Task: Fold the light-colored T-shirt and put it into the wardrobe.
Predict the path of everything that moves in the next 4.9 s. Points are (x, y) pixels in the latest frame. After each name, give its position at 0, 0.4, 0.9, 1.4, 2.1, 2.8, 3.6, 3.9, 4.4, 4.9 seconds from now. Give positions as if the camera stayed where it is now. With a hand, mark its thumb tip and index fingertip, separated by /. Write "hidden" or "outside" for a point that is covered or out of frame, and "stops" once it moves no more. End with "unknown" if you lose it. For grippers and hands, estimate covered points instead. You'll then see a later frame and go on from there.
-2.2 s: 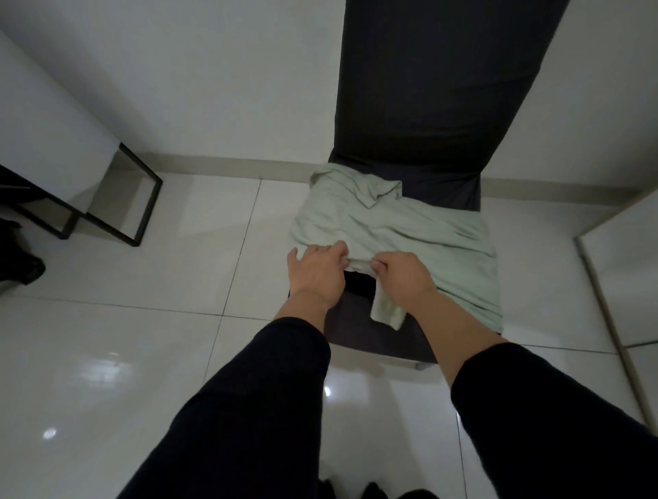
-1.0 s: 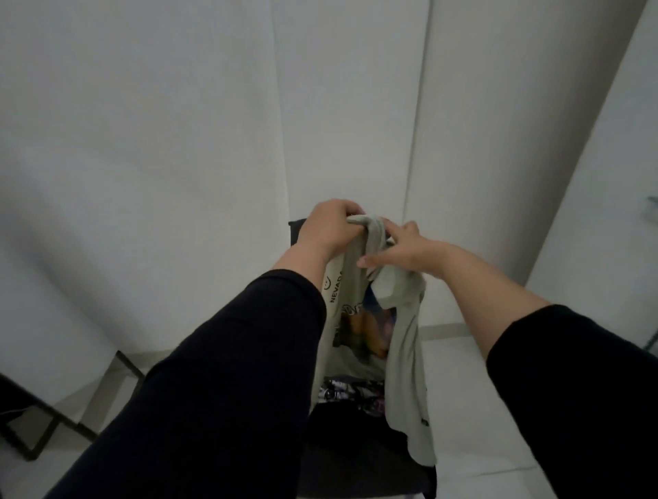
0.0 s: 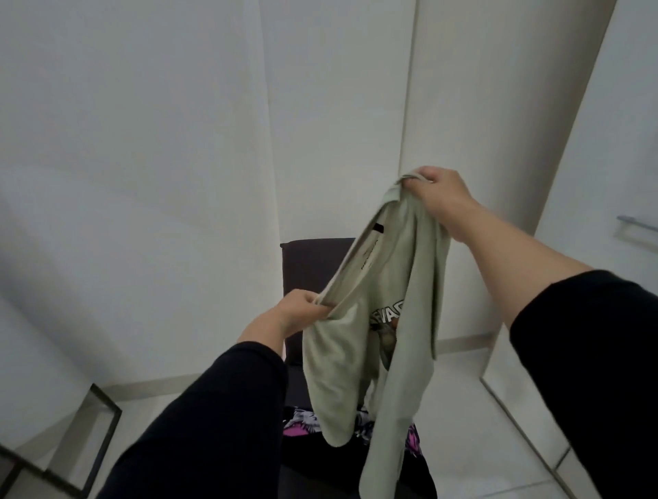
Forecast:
light green Nevada T-shirt: (380, 324) (360, 329) (334, 305) (353, 325) (335, 314) (348, 393) (353, 459) (344, 435) (347, 454) (348, 449)
left hand: (337, 311)/(334, 316) (284, 208)/(294, 206) (314, 152)/(318, 165) (293, 183)/(320, 199) (302, 197)/(332, 214) (311, 322)/(334, 335) (319, 391)/(336, 402) (322, 367)/(332, 373) (320, 385)/(321, 393) (314, 393)/(305, 406)
right hand: (406, 176)/(397, 180) (444, 193)/(455, 214) (441, 207)/(429, 219) (394, 196)/(377, 204) (371, 228)/(392, 221) (375, 348)/(388, 337) (369, 408)/(387, 404) (363, 375)/(369, 378) (369, 387)/(374, 389) (369, 391)/(377, 401)

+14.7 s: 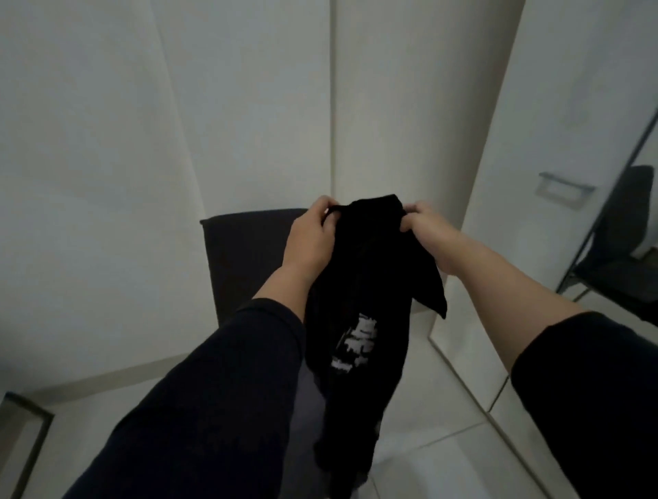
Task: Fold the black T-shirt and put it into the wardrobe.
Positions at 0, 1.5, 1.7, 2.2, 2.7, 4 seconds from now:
black printed T-shirt: (362, 324) (388, 322) (365, 313) (321, 295) (318, 302) (304, 319)
left hand: (333, 211)/(341, 213) (270, 212)/(274, 220) (269, 168)/(264, 187) (258, 111)/(279, 123) (238, 111)/(267, 123) (249, 157)/(259, 172)
right hand: (400, 227)/(393, 215) (465, 195)/(466, 190) (462, 184)/(464, 185) (441, 182)/(423, 174) (403, 150)/(387, 170) (328, 200)/(311, 194)

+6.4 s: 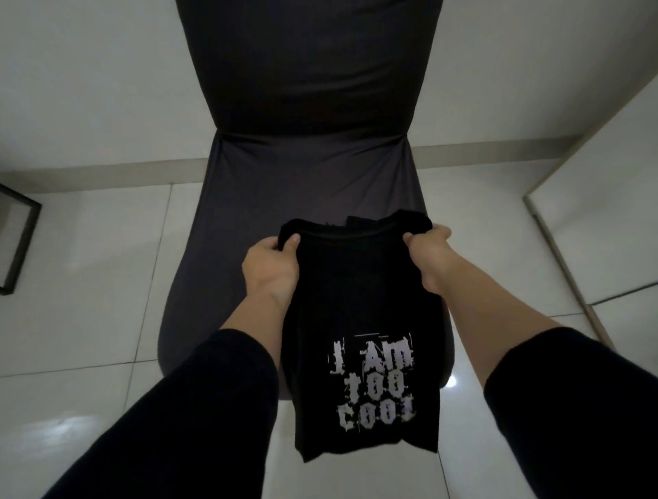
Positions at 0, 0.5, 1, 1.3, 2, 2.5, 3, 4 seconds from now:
left hand: (293, 229)/(295, 243) (299, 251)/(252, 261) (288, 251)/(279, 255) (277, 239)/(281, 238) unknown

